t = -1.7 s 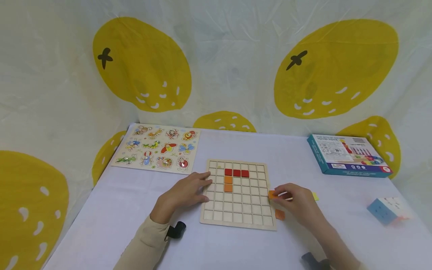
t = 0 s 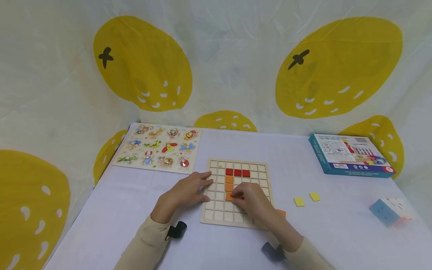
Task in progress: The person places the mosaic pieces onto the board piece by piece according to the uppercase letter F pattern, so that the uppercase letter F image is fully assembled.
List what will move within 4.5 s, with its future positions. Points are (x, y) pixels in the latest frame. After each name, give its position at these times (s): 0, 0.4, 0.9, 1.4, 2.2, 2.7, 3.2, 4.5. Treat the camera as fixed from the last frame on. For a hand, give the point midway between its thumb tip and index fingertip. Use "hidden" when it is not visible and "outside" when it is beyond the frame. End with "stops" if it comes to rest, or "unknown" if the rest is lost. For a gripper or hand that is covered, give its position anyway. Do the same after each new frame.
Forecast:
orange square tile: (281, 214) (281, 214) (281, 214) (281, 214) (281, 214) (281, 214) (281, 214) (256, 209)
right hand: (235, 201) (235, 201) (235, 201) (236, 201) (279, 199) (286, 213) (286, 217) (259, 212)

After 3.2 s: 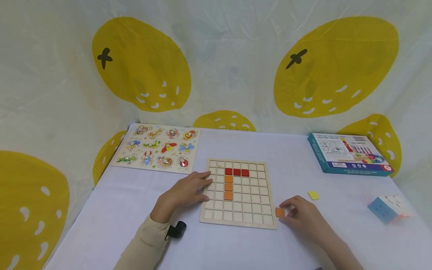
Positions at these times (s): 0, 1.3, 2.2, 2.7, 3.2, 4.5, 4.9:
orange square tile: (280, 213) (255, 208) (230, 207) stops
right hand: (285, 215) (258, 211) (234, 210) (233, 209) (234, 209) (272, 196) (298, 199)

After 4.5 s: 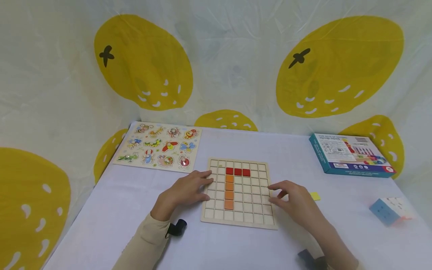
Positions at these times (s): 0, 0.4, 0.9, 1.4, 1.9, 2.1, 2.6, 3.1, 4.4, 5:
yellow square tile: (299, 201) (299, 201) (300, 201) (298, 197) (296, 196) (292, 194) (274, 190) (249, 192) (238, 188) (238, 188)
right hand: (273, 196) (299, 200) (303, 204) (304, 201) (301, 200) (297, 198) (279, 194) (255, 194) (244, 192) (244, 192)

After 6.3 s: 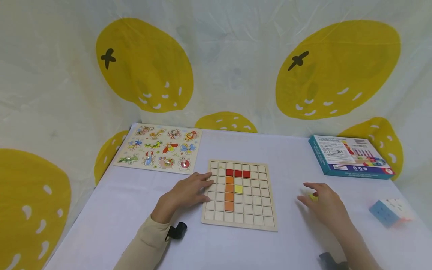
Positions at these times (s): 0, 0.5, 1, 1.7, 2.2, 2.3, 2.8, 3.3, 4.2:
yellow square tile: (314, 197) (314, 197) (314, 198) (300, 191) (270, 187) (265, 187) (251, 190) (247, 190) (248, 190)
right hand: (305, 193) (318, 198) (320, 202) (306, 193) (276, 190) (271, 189) (256, 192) (254, 193) (253, 195)

